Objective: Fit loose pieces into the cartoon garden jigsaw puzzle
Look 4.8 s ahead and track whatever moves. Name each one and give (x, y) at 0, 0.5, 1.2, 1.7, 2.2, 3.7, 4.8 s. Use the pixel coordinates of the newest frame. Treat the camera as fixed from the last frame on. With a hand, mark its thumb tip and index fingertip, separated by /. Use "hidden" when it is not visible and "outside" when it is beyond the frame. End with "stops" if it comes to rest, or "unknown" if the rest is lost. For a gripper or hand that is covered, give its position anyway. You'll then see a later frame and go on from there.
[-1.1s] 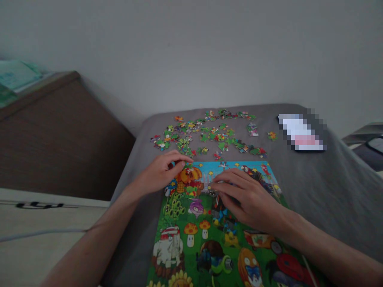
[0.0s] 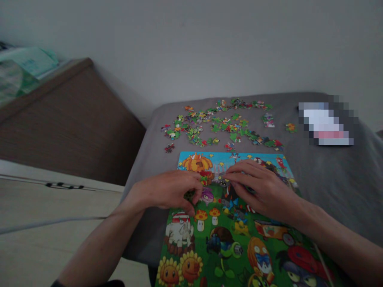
left hand: (195, 213)/(192, 205) (193, 211)/(186, 203) (187, 204)/(183, 193) (186, 209)/(181, 193) (190, 217)/(182, 198) (182, 202)/(178, 188) (182, 202)/(177, 188)

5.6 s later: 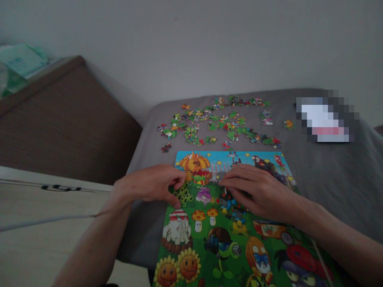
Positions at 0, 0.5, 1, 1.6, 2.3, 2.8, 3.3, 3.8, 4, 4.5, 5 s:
green and pink-white jigsaw section: (267, 117) (267, 117) (267, 117) (267, 117) (267, 117) (267, 117) (262, 119) (259, 120) (253, 118) (261, 122) (251, 134)
left hand: (179, 207)/(174, 189) (178, 207)/(173, 189) (184, 148)/(181, 150) (211, 129)/(210, 127) (232, 138)/(232, 131) (230, 137)/(229, 130) (228, 126)/(227, 126) (226, 124)/(229, 127) (226, 123)/(229, 126) (230, 119)/(234, 117) (247, 132)/(250, 127)
right hand: (230, 189)/(219, 187) (231, 189)/(219, 188) (235, 177)/(224, 176) (271, 135)/(260, 130) (264, 139)/(255, 135) (263, 135)/(257, 124) (263, 136)/(255, 131) (264, 125)/(262, 118) (258, 124)/(256, 118) (267, 119)/(265, 110) (257, 132)/(254, 129)

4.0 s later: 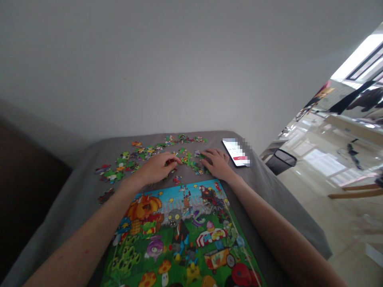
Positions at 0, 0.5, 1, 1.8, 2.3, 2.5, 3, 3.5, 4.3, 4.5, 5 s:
green and pink-white jigsaw section: (199, 155) (204, 159) (197, 171) (199, 173) (198, 173) (200, 172) (200, 176) (200, 176) (200, 173) (201, 173) (203, 171)
small green jigsaw piece: hidden hidden hidden (191, 175) (191, 175) (192, 174) hidden hidden (189, 165) (188, 170) (194, 172)
left hand: (177, 163)/(181, 164) (180, 159)/(184, 157) (193, 170)/(196, 165) (204, 184)/(195, 175) (201, 184)/(193, 179) (200, 180)/(196, 175) (198, 169)/(194, 169) (198, 173)/(194, 168) (196, 169)/(194, 162) (195, 175)/(197, 166) (195, 176)/(198, 167)
right hand: (203, 160)/(201, 155) (207, 157)/(205, 150) (200, 170)/(198, 167) (199, 169)/(200, 166) (198, 179)/(198, 173) (199, 178)/(201, 172) (198, 178)/(200, 172) (198, 179)/(200, 173) (199, 175)/(201, 171) (200, 172)/(202, 170) (203, 173)/(205, 168)

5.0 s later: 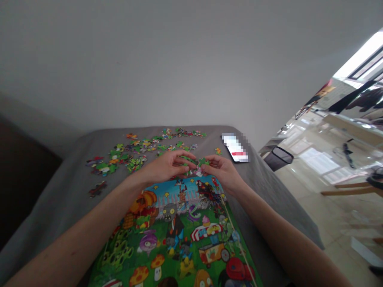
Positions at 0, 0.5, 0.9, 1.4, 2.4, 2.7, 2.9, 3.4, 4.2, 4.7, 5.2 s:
small green jigsaw piece: (191, 166) (190, 170) (190, 171) (190, 171) (191, 173) (189, 174) (188, 174) (188, 175) (185, 177) stops
left hand: (192, 170)/(195, 161) (191, 175)/(195, 165) (193, 178)/(192, 165) (193, 176)/(185, 167) (194, 174)/(187, 161) (193, 169)/(189, 160) (193, 168)/(190, 160) (192, 172)/(191, 163) (188, 175)/(193, 168) (187, 179)/(191, 168) (184, 183)/(192, 167)
right hand: (200, 168)/(202, 162) (199, 170)/(198, 163) (198, 170)/(197, 164) (197, 172)/(196, 164) (195, 176)/(193, 169) (195, 177)/(193, 169) (195, 177)/(193, 169) (196, 175)/(194, 168) (198, 170)/(197, 163) (198, 170)/(197, 163) (198, 172)/(196, 166)

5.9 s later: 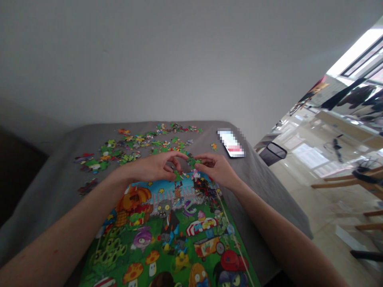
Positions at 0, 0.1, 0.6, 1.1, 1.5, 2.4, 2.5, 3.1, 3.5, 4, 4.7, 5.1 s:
left hand: (178, 181)/(188, 162) (179, 182)/(190, 159) (182, 185)/(194, 162) (183, 185)/(193, 157) (183, 184)/(194, 157) (180, 179)/(190, 153) (180, 179)/(190, 153) (178, 176)/(188, 151) (177, 174)/(186, 149) (178, 174)/(187, 150) (174, 172)/(184, 147) (173, 172)/(184, 147)

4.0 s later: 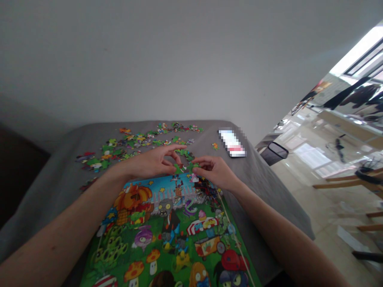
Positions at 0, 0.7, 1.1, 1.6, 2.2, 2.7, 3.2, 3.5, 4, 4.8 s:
small green jigsaw piece: (178, 170) (177, 168) (177, 168) (178, 170) (181, 173) (183, 174) (185, 176) (188, 176) hidden hidden
left hand: (179, 173)/(188, 150) (175, 171)/(185, 147) (174, 171)/(185, 147) (177, 173)/(188, 149) (180, 177)/(190, 152) (182, 178)/(192, 153) (188, 179)/(195, 156) (191, 178)/(196, 157) (193, 176)/(195, 157) (190, 170)/(193, 152)
right hand: (192, 171)/(190, 165) (193, 169)/(191, 164) (194, 169)/(191, 164) (194, 169)/(192, 164) (194, 168)/(191, 163) (194, 168)/(191, 163) (193, 169)/(191, 164) (193, 169)/(191, 163) (193, 169)/(191, 162) (215, 144)/(203, 150)

